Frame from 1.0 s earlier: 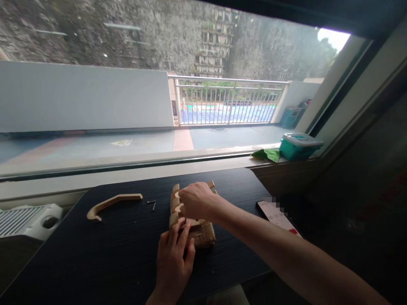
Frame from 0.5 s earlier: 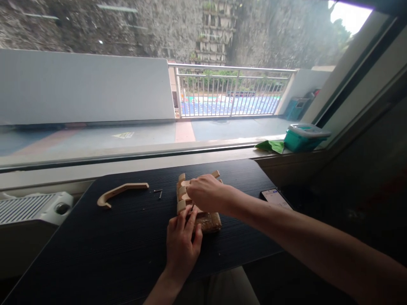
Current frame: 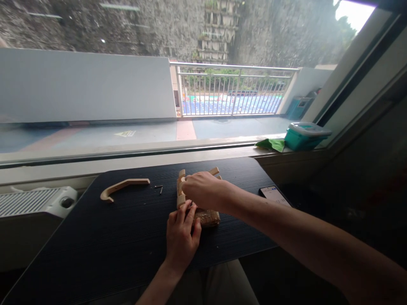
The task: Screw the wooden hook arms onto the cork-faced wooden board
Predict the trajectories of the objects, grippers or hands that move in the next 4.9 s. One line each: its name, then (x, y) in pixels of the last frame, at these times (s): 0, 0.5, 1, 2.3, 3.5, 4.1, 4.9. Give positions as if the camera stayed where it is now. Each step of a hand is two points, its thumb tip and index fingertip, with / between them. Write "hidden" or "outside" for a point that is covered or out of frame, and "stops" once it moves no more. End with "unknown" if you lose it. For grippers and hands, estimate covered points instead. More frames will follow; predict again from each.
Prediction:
black-handled screwdriver: hidden hidden hidden (190, 194) (189, 200) (191, 200) (194, 201)
right hand: (191, 196)/(190, 197) (191, 198)/(190, 187) (186, 187)/(188, 185) (193, 190)/(191, 190) (188, 192)/(190, 189) (186, 188)/(191, 188) (187, 185)/(189, 186)

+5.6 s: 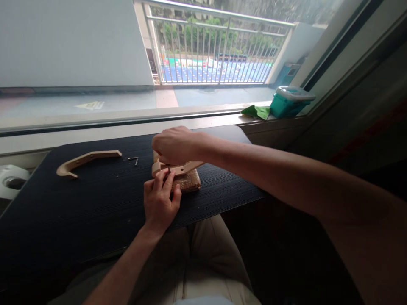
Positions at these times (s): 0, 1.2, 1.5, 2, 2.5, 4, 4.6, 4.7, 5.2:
black-handled screwdriver: (169, 167) (160, 166) (156, 165) hidden hidden (157, 160) (157, 157) (157, 158) (158, 161)
right hand: (163, 159)/(161, 158) (156, 160)/(159, 159) (159, 164)/(159, 165) (155, 157)/(159, 156) (158, 159)/(159, 160) (158, 160)/(160, 160) (152, 156)/(159, 152) (156, 158)/(158, 157) (151, 152)/(161, 151)

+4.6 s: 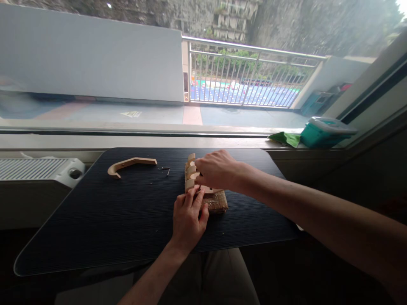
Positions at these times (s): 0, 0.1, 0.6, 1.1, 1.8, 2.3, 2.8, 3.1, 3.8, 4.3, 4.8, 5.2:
black-handled screwdriver: (201, 176) (201, 177) (200, 179) (217, 180) (239, 181) (241, 182) (242, 188) (237, 186) stops
small metal screw: (168, 172) (168, 172) (168, 172) (168, 172) (168, 172) (168, 172) (168, 172) (168, 172) (166, 171) (169, 174) (167, 183) (162, 184)
left hand: (205, 204)/(206, 188) (205, 204)/(206, 188) (205, 204)/(205, 187) (205, 204)/(205, 187) (196, 209)/(180, 188) (205, 205)/(196, 188) (206, 206)/(198, 190) (209, 204)/(200, 188) (170, 168)/(170, 168) (173, 172)/(171, 176) (170, 180)/(171, 180) (161, 180)/(161, 177)
right hand: (198, 175)/(201, 171) (202, 178)/(201, 176) (197, 171)/(203, 170) (201, 174)/(203, 176) (235, 184)/(236, 181) (234, 185)/(231, 183) (236, 188)/(231, 185) (230, 185)/(227, 186) (229, 182)/(225, 179) stops

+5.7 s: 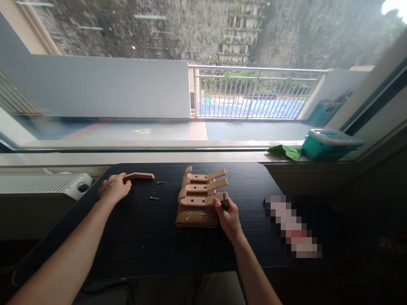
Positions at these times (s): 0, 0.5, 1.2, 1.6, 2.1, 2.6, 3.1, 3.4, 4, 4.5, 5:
black-handled screwdriver: (225, 203) (242, 209) (243, 249) (234, 238) (236, 220) (231, 215) (229, 218) (236, 213) (231, 217) (229, 215) (227, 214)
curved wooden hook arm: (132, 176) (120, 172) (201, 225) (199, 223) (203, 217) (204, 212) (205, 215) (203, 208) (205, 216) stops
left hand: (131, 181)/(125, 175) (125, 184)/(122, 176) (187, 225)/(190, 219) (175, 234)/(178, 213) (179, 216)/(180, 206) (180, 212)/(180, 202) (182, 217)/(183, 208) (176, 210)/(177, 197) (181, 218)/(181, 208) stops
right hand: (215, 200)/(213, 196) (231, 207)/(228, 199) (223, 235)/(219, 227) (219, 228)/(219, 222) (219, 213)/(220, 209) (219, 206)/(220, 203) (220, 208)/(221, 207) (221, 204)/(224, 199) (219, 208)/(220, 207) (218, 207)/(217, 208) (216, 205)/(219, 207)

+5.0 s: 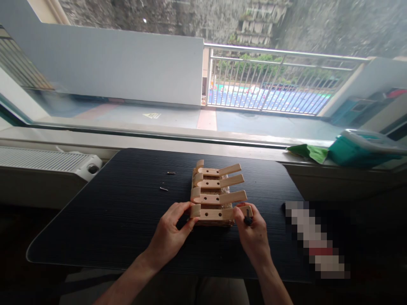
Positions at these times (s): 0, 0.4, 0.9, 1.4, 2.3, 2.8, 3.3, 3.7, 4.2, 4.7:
curved wooden hook arm: (218, 215) (219, 214) (219, 215) (216, 217) (226, 217) (231, 220) (231, 219) (227, 217) (218, 211) (218, 218)
small metal screw: (163, 189) (163, 189) (163, 189) (162, 188) (220, 206) hidden hidden hidden (211, 195) (207, 207)
left hand: (196, 217)/(196, 205) (196, 217)/(195, 205) (194, 217)/(195, 204) (157, 195)/(161, 189) (222, 217)/(224, 221) (231, 217)/(228, 223) (231, 216)/(228, 223) (226, 206)/(227, 212) (208, 205)/(212, 208) (205, 211)/(209, 214)

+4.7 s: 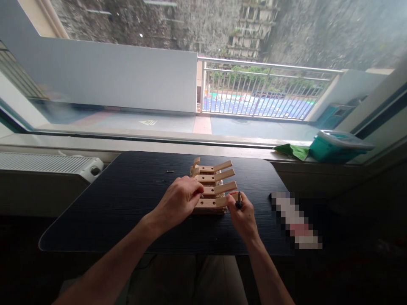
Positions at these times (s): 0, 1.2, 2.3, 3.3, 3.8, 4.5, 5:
black-handled screwdriver: (239, 202) (237, 205) (237, 206) (254, 216) (235, 204) (221, 196) (218, 193)
curved wooden hook arm: (212, 202) (222, 204) (224, 204) (223, 204) stops
left hand: (201, 193)/(204, 196) (222, 200)/(219, 207) (227, 201)/(220, 209) (216, 200)/(222, 195) (215, 201)/(222, 190) (214, 201)/(220, 194) (212, 202)/(220, 189)
right hand: (229, 196)/(229, 198) (231, 199)/(231, 199) (231, 202)/(231, 200) (255, 220)/(245, 207) (236, 204)/(228, 206) (225, 195)/(218, 200) (219, 190)/(220, 195)

